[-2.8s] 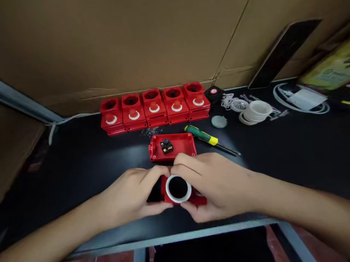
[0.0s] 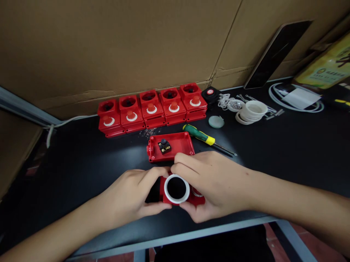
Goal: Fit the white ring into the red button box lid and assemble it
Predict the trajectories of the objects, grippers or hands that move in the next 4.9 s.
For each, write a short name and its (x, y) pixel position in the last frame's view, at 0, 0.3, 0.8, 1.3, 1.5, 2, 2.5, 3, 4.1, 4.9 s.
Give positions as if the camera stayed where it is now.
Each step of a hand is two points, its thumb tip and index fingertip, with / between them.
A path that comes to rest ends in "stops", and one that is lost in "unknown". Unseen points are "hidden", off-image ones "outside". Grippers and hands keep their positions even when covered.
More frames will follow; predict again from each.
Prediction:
right hand: (183, 200)/(181, 184) (176, 212)/(181, 179) (185, 199)/(182, 184) (178, 202)/(180, 180) (188, 200)/(179, 185) (182, 202)/(181, 183) (177, 208)/(181, 181) (182, 203)/(179, 183) (187, 199)/(182, 187) (178, 210)/(179, 182)

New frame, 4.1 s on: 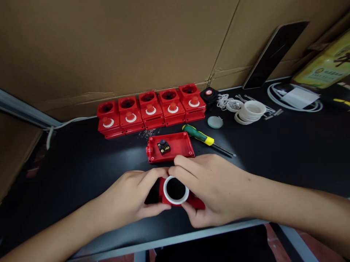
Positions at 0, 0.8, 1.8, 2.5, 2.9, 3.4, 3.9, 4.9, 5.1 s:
right hand: (186, 200)/(181, 188) (178, 210)/(178, 182) (179, 202)/(181, 182) (181, 201)/(180, 183) (178, 212)/(180, 180) (186, 202)/(180, 187) (181, 202)/(181, 184) (186, 199)/(179, 186) (180, 206)/(179, 182)

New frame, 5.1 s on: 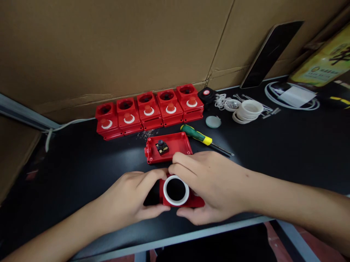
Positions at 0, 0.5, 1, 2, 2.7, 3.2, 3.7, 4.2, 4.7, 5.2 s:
white plastic ring: (176, 190) (177, 191) (174, 192) (183, 150) (183, 143) (256, 96) (253, 104) stops
red button box lid: (182, 192) (183, 193) (182, 193) (164, 152) (169, 147) (168, 148) (167, 149) (167, 150) (161, 148) (136, 148)
red box base with black switch: (168, 148) (168, 148) (168, 148) (168, 148) (168, 148) (168, 148) (168, 148) (168, 148) (161, 155) (141, 154)
left hand: (169, 206)/(167, 183) (169, 205)/(167, 183) (167, 205)/(167, 184) (147, 167)/(143, 159) (153, 162)/(152, 138) (153, 165)/(148, 142) (153, 164)/(147, 143) (155, 167)/(146, 145) (148, 171)/(138, 154) (160, 197)/(168, 196)
right hand: (179, 206)/(178, 182) (188, 200)/(180, 188) (183, 201)/(179, 184) (183, 163)/(186, 140) (184, 151)/(187, 140) (245, 100)/(264, 103) (247, 109)/(262, 109) (194, 145)/(191, 129) (176, 163)/(169, 136) (189, 137)/(182, 132)

